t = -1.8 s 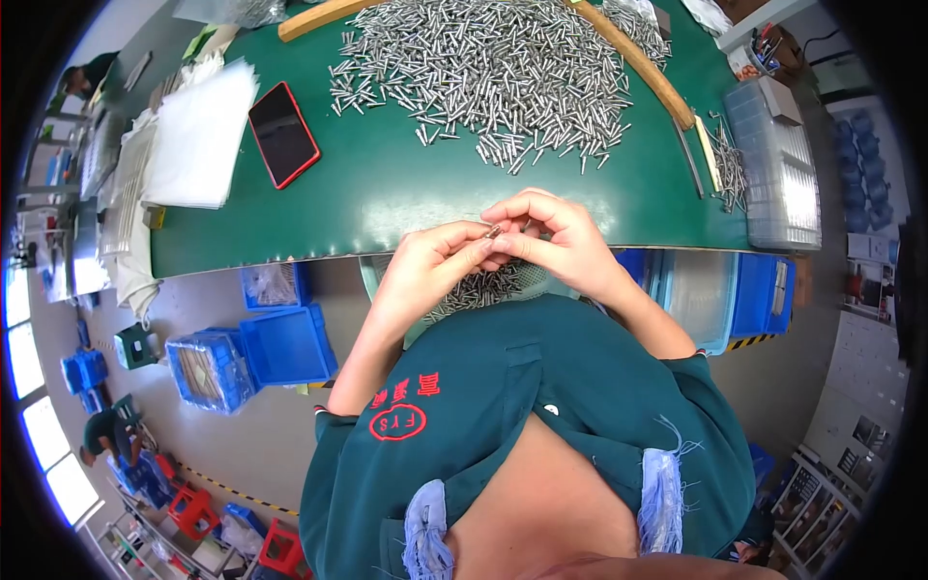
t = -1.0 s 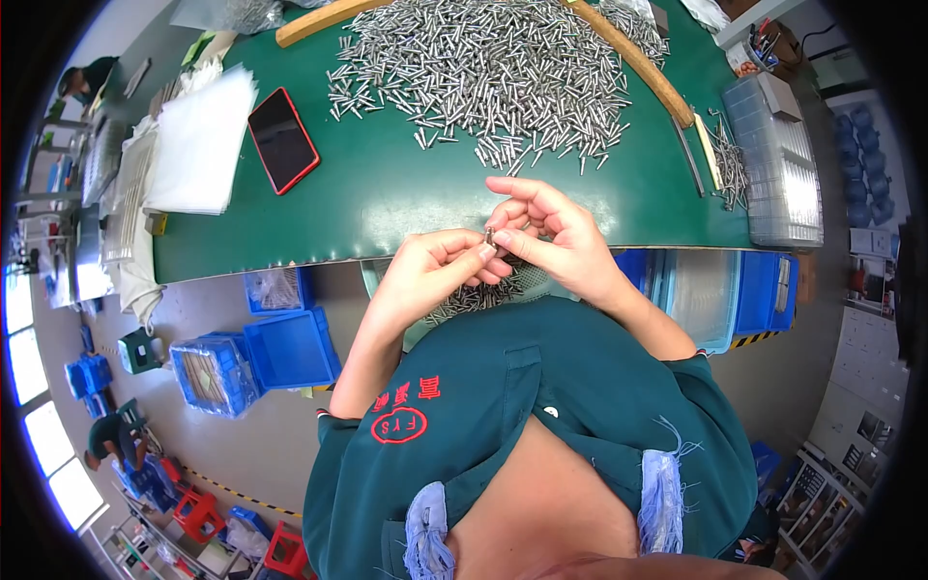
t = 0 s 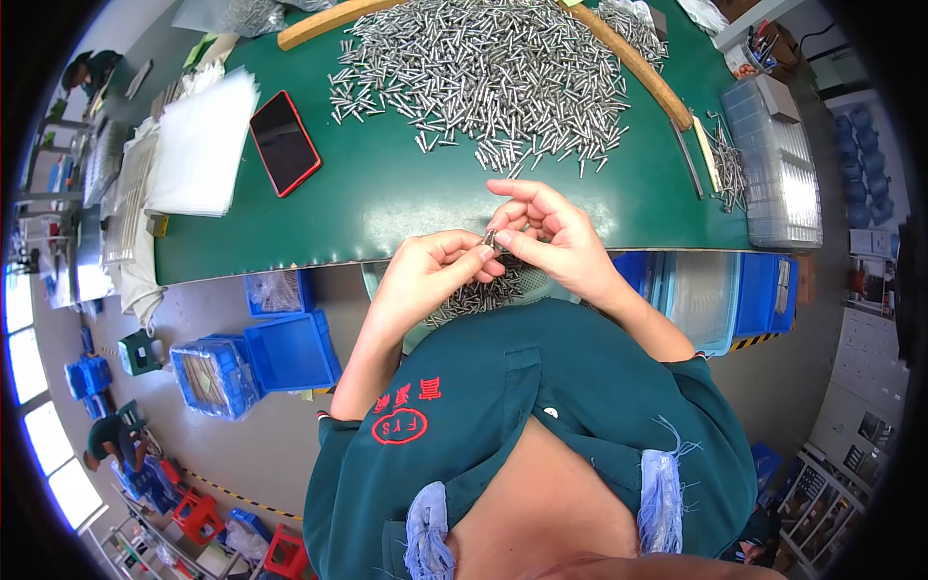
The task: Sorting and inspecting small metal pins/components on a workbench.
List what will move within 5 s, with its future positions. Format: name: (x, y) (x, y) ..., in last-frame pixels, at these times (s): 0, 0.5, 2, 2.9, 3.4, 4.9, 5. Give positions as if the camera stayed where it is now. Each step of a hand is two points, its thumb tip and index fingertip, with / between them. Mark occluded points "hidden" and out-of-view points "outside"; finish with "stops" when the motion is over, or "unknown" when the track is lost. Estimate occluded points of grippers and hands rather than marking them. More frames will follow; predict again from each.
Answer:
bunch of small metal pins: hidden hidden hidden (494, 205) (497, 212) (501, 231) (500, 227)
right hand: (502, 237)/(488, 187) (504, 222)/(483, 193) (537, 183)/(534, 165) (511, 216)/(523, 207) (507, 226)/(501, 196) (522, 237)/(499, 213) (522, 235)/(498, 209)

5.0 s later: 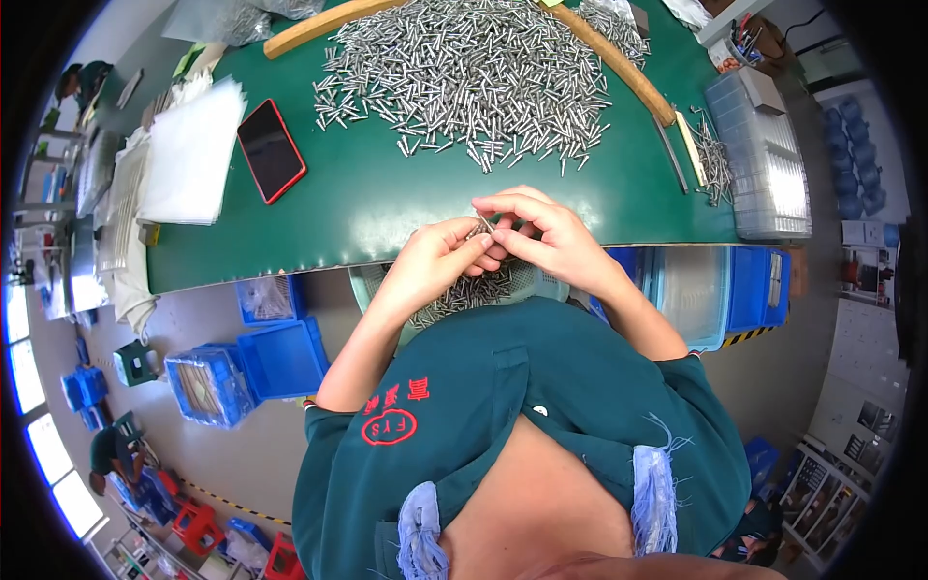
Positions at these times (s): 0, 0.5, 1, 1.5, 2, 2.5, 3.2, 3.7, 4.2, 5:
bunch of small metal pins: hidden hidden hidden hidden hidden hidden hidden (489, 173) (485, 198) (488, 198)
left hand: (487, 237)/(496, 245) (485, 233)/(495, 237) (486, 237)/(491, 238) (489, 237)/(493, 240) (487, 237)/(492, 244) (484, 243)/(475, 241) (445, 200)/(450, 186) (463, 175)/(455, 161) (472, 162)/(464, 147) (459, 204)/(452, 195)
right hand: (505, 234)/(480, 209) (505, 234)/(488, 204) (507, 237)/(484, 206) (504, 234)/(482, 205) (505, 234)/(482, 211) (488, 226)/(485, 217) (492, 223)/(483, 215) (498, 187)/(499, 172) (485, 209)/(489, 190) (483, 218)/(485, 188)

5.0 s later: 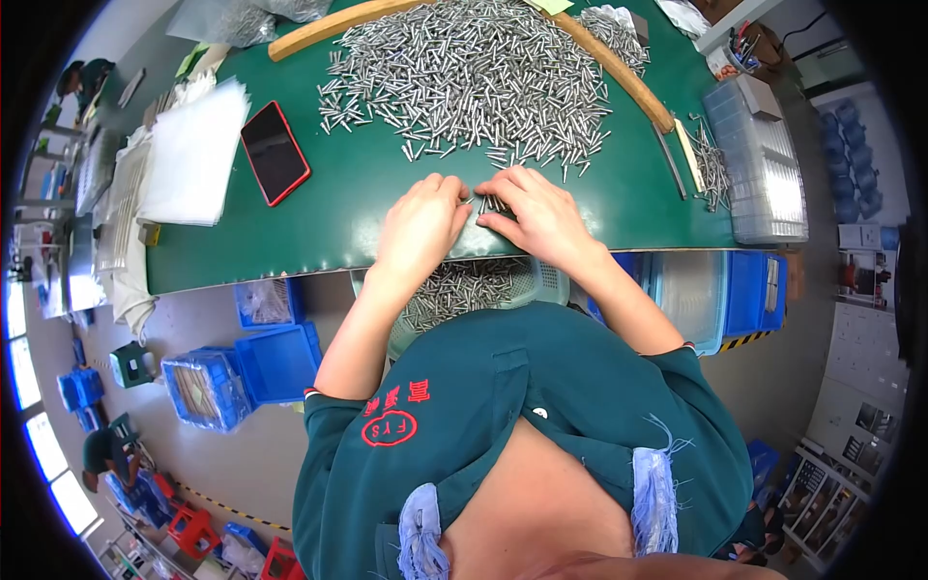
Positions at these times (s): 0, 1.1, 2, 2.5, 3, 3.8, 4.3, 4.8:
bunch of small metal pins: (490, 204) (499, 262) (486, 249) (473, 238) (467, 240) (498, 213) hidden hidden
left hand: (461, 210)/(455, 200) (490, 260)/(512, 265) (492, 253)/(509, 262) (484, 238)/(501, 247) (476, 241)/(493, 250) (484, 248)/(493, 236) (461, 201)/(462, 185) (491, 185)/(488, 164)
right hand: (485, 223)/(488, 194) (501, 274)/(495, 253) (506, 261)/(491, 241) (533, 169)/(524, 173) (594, 49)/(582, 45) (501, 199)/(490, 209) (498, 230)/(492, 228) (522, 173)/(521, 160)

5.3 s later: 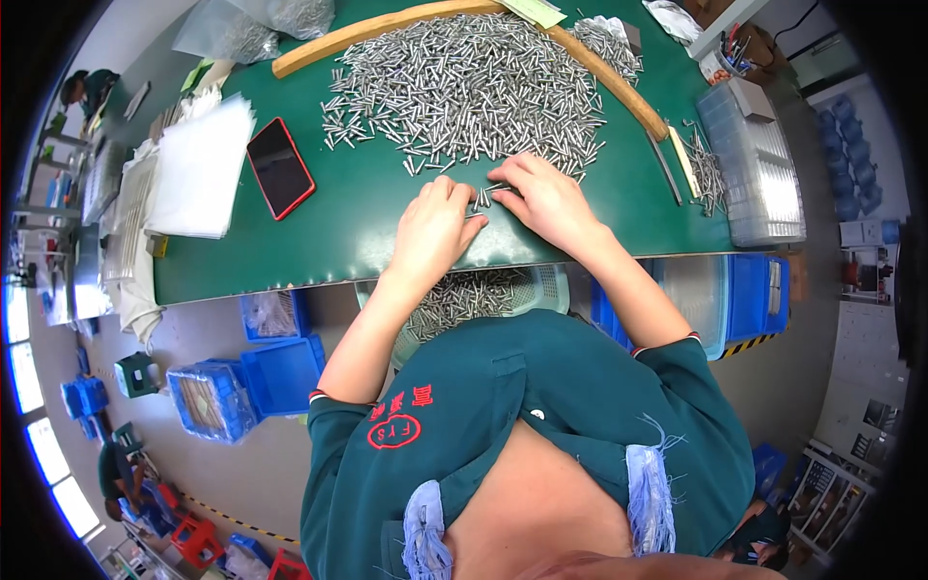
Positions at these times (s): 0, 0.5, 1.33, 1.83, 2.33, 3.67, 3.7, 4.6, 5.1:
bunch of small metal pins: (483, 199) (485, 209) (466, 230) (480, 223) (485, 225) (488, 261) (487, 261) (489, 256) (511, 231)
left hand: (478, 221)/(467, 200) (466, 227)/(470, 212) (450, 236)/(441, 226) (465, 243)/(461, 223) (466, 239)/(463, 226) (493, 266)/(508, 272) (492, 264)/(508, 271) (495, 265)/(510, 268) (473, 264)/(488, 244)
right hand: (501, 194)/(502, 181) (505, 212)/(496, 193) (480, 243)/(470, 218) (489, 237)/(478, 206) (488, 238)/(483, 212) (509, 266)/(481, 240) (508, 265)/(481, 238) (499, 262)/(481, 245) (515, 211)/(499, 218)

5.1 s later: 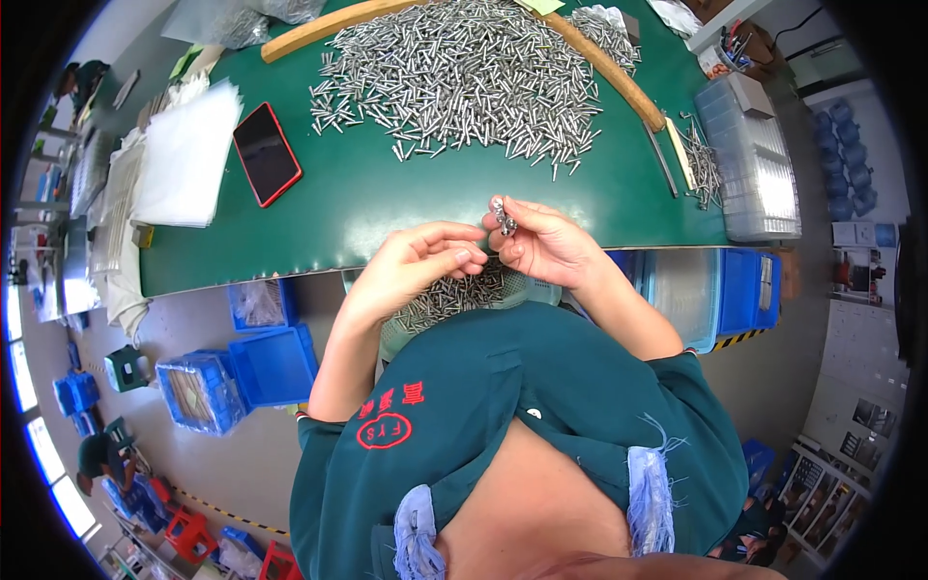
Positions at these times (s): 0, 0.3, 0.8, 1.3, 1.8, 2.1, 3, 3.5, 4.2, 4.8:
bunch of small metal pins: (503, 219) (490, 241) hidden hidden hidden hidden hidden hidden hidden hidden
bunch of small metal pins: hidden hidden hidden (469, 192) (480, 212) (474, 208) (475, 214) (496, 196) (480, 213) (485, 213)
left hand: (463, 252)/(479, 232) (418, 217)/(428, 199) (417, 168)/(398, 147) (463, 207)/(459, 173) (453, 219)/(464, 204) (446, 205)/(457, 189) (475, 181)/(483, 167) (471, 172)/(468, 156) (462, 227)/(464, 208) (461, 226)/(458, 211)
right hand: (508, 198)/(492, 206) (496, 220)/(481, 227) (497, 191)/(499, 170) (491, 206)/(485, 184) (503, 215)/(501, 208) (497, 210)/(490, 195) (477, 224)/(477, 208) (496, 206)/(499, 191) (485, 225)/(485, 200) (491, 235)/(486, 196)

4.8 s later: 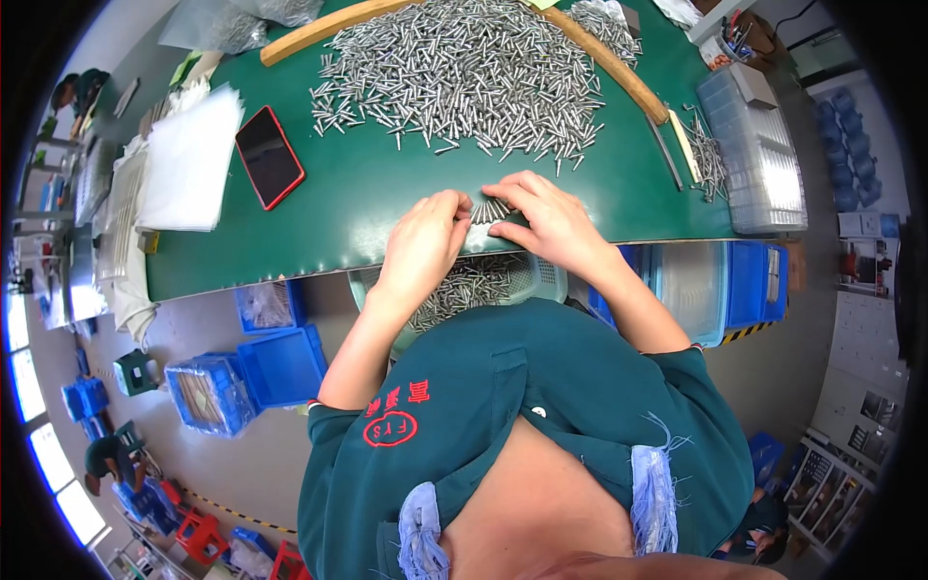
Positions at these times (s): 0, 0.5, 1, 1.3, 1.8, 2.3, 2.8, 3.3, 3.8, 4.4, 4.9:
bunch of small metal pins: (489, 210) (482, 231) (492, 256) (493, 257) (484, 241) (485, 244) (486, 242) (479, 244) (506, 219) hidden hidden
left hand: (465, 224)/(462, 209) (468, 262)/(486, 264) (485, 256)/(505, 262) (491, 262)/(508, 266) (483, 247)/(503, 242) (483, 249)/(504, 249) (489, 250)/(506, 252) (487, 250)/(501, 245) (442, 234)/(457, 213) (438, 188)/(439, 165) (475, 137)/(479, 126)
right hand: (496, 232)/(490, 193) (491, 235)/(489, 222) (504, 263)/(484, 244) (506, 256)/(481, 231) (498, 247)/(472, 210) (499, 247)/(471, 207) (499, 247)/(478, 232) (491, 245)/(480, 235) (509, 204)/(491, 210) (517, 189)/(512, 174) (512, 168)/(510, 153)

